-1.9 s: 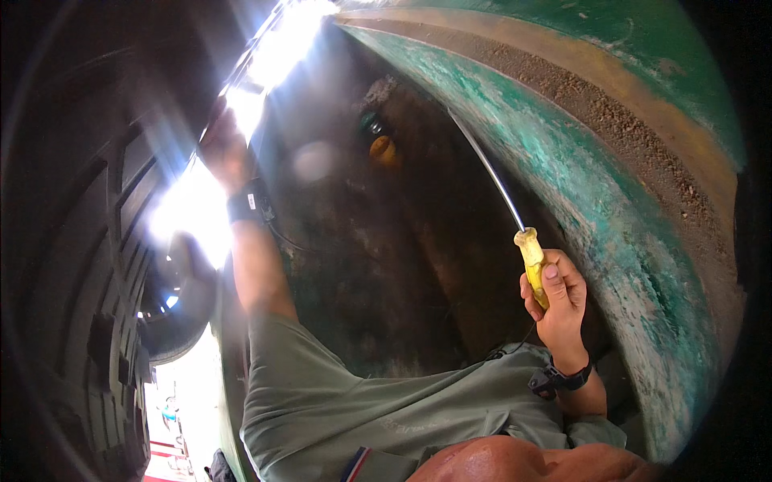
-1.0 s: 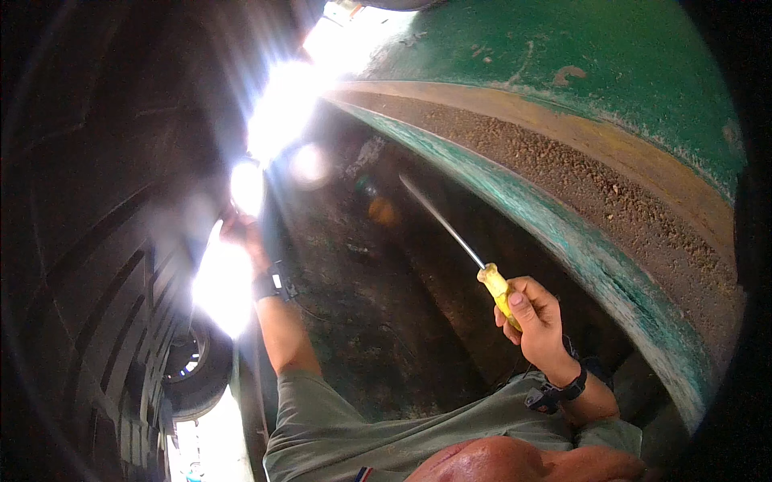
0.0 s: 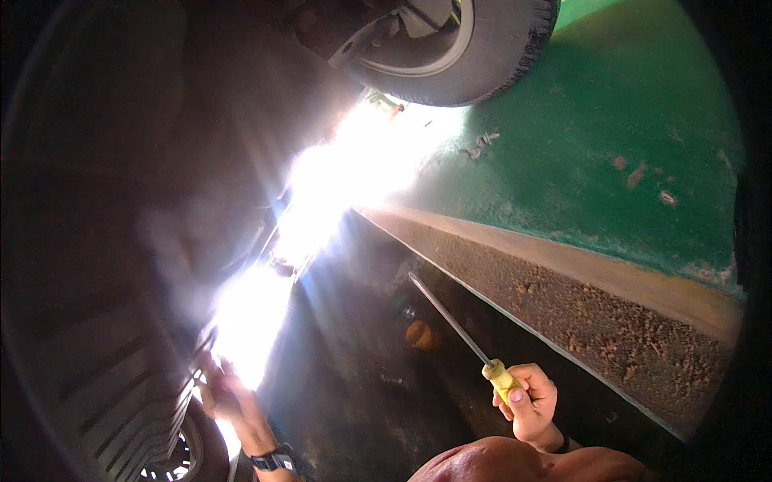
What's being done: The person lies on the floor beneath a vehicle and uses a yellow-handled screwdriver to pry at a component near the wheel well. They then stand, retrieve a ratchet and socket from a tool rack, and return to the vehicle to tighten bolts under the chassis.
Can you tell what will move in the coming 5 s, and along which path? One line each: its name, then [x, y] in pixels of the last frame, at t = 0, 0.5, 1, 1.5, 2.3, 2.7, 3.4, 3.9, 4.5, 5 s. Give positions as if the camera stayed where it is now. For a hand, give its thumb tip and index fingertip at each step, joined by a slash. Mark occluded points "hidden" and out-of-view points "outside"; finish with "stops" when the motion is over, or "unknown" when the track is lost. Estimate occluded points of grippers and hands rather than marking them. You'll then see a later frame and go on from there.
yellow-handled screwdriver: [491, 365] [498, 355] [494, 340] [504, 337] [588, 396] hidden hidden hidden hidden hidden
left hand: [196, 378]/[205, 353] [207, 381]/[200, 369] [205, 381]/[207, 369] [199, 367]/[205, 341] [211, 360]/[214, 337] [248, 355]/[238, 332] unknown
right hand: [516, 388]/[506, 379] [520, 380]/[502, 371] [520, 369]/[497, 358] [524, 371]/[504, 364] [592, 447]/[570, 420] unknown

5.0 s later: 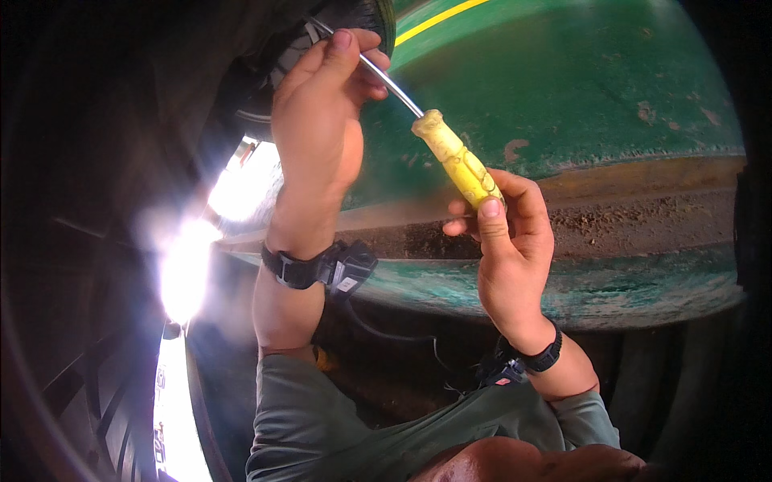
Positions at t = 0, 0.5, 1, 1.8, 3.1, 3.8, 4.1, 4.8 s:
yellow-handled screwdriver: [423, 119] [427, 119] [420, 120] [433, 113] [431, 122] [436, 117] stops
left hand: [336, 36]/[374, 38] [298, 30]/[344, 29] [279, 17]/[326, 31] [280, 15]/[326, 33] [274, 19]/[317, 33] [280, 17]/[322, 30] stops
right hand: [494, 192]/[485, 171] [518, 174]/[471, 192] [501, 181]/[468, 184] [536, 162]/[488, 165] [521, 167]/[481, 165] [518, 174]/[493, 157] [527, 170]/[498, 153] [514, 173]/[509, 146]

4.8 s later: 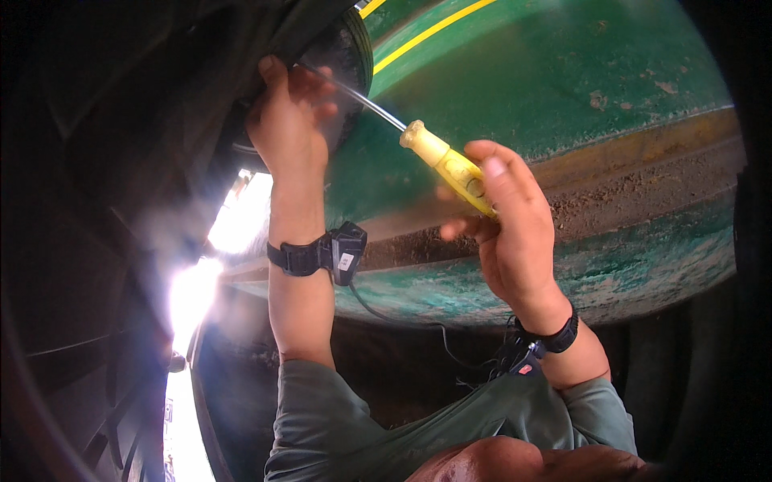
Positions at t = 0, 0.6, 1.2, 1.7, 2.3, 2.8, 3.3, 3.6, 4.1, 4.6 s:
yellow-handled screwdriver: [408, 131] [413, 126] [406, 135] [449, 134] [489, 148] [500, 146] [502, 139] [508, 133] [512, 145] [499, 226]
small gray fastener clip: hidden hidden hidden hidden hidden [300, 71] [303, 82] [310, 113] [319, 144] [357, 192]
left hand: [270, 58]/[307, 71] [272, 56]/[307, 71] [268, 58]/[305, 69] [272, 63]/[310, 51] [266, 55]/[277, 45] [265, 57]/[272, 57] [307, 40]/[309, 36] [364, 33]/[369, 32] [310, 135]/[321, 143] [326, 182]/[320, 181]
right hand: [474, 173]/[470, 151] [490, 162]/[469, 152] [454, 193]/[463, 162] [487, 201]/[502, 196] [526, 216]/[549, 216] [533, 214]/[562, 214] [536, 211]/[566, 208] [542, 205]/[571, 202] [543, 216]/[572, 209] [535, 276]/[559, 276]

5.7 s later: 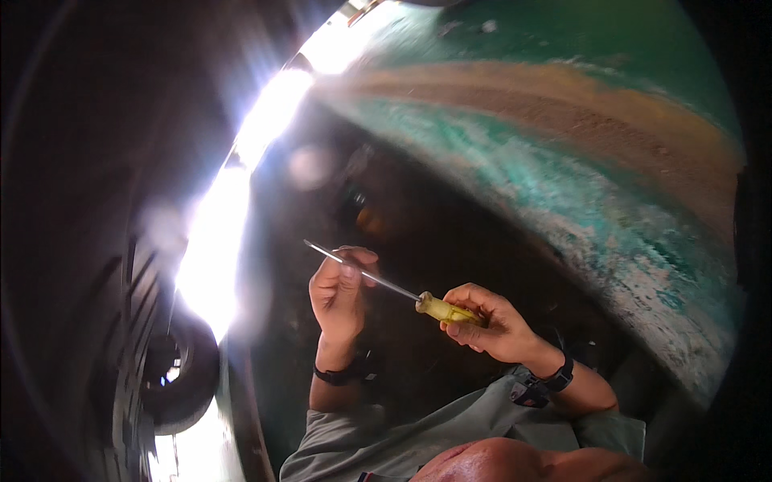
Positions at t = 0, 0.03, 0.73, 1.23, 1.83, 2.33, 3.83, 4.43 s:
yellow-handled screwdriver: [422, 301] [412, 311] [337, 401] [312, 404] [311, 413] [310, 417] [308, 418] [305, 412]
left hand: [349, 264]/[370, 256] [344, 276]/[364, 269] [279, 401]/[290, 396] [255, 399]/[261, 394] [258, 407]/[263, 406] [245, 412]/[246, 406] [226, 420]/[214, 414] [223, 419]/[214, 414]
right hand: [448, 331]/[444, 307] [443, 339]/[437, 316] [366, 399]/[355, 400] [338, 397]/[324, 406] [332, 397]/[327, 422] [325, 403]/[338, 424] [333, 411]/[322, 423] [331, 419]/[313, 411]

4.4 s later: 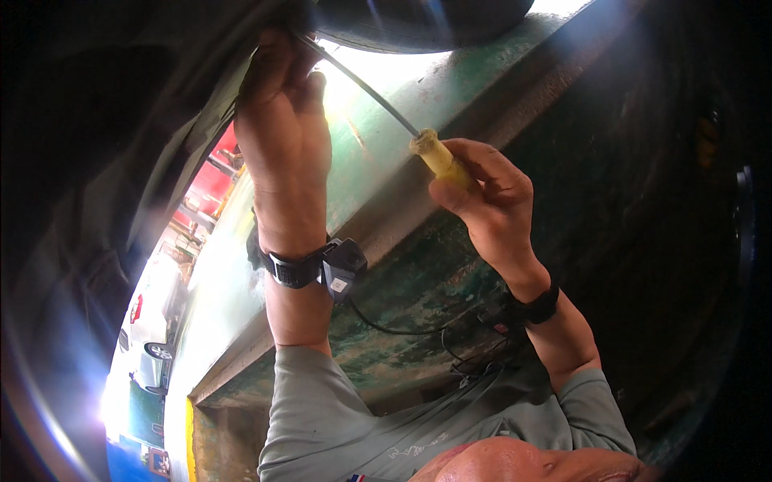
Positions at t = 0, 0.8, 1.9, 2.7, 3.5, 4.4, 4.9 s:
yellow-handled screwdriver: [421, 139] [416, 148] [380, 140] [407, 139] [413, 147] [423, 159] [469, 198]
right hand: [436, 190]/[434, 149] [463, 177]/[425, 165] [436, 176]/[417, 163] [474, 166]/[441, 173] [483, 168]/[448, 174] [480, 189]/[461, 177] [525, 206]/[511, 200]

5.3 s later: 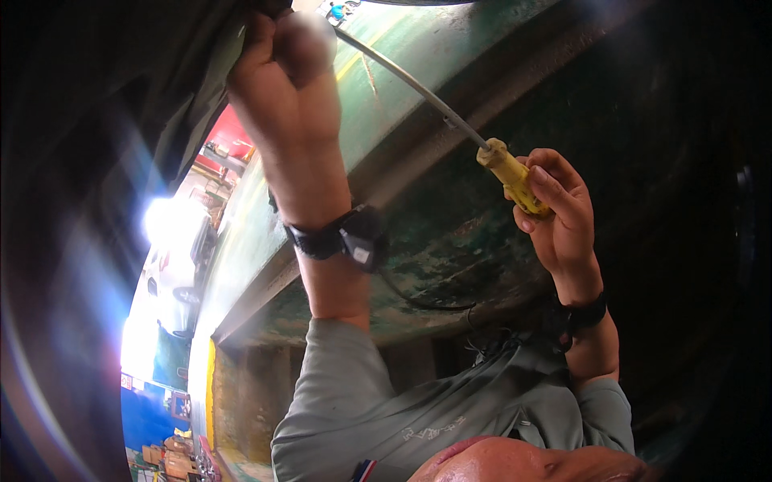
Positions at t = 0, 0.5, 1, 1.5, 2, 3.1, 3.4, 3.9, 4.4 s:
yellow-handled screwdriver: [489, 149] [550, 131] [570, 202] [549, 198] [568, 222] hidden hidden hidden hidden
left hand: [253, 21]/[262, 15] [477, 177]/[471, 165] [497, 253]/[498, 227] [510, 257]/[504, 233] [512, 261]/[513, 248] unknown
right hand: [543, 168]/[529, 158] [540, 180]/[517, 175] [515, 234]/[512, 227] [515, 240]/[518, 232] [527, 256]/[531, 250] unknown

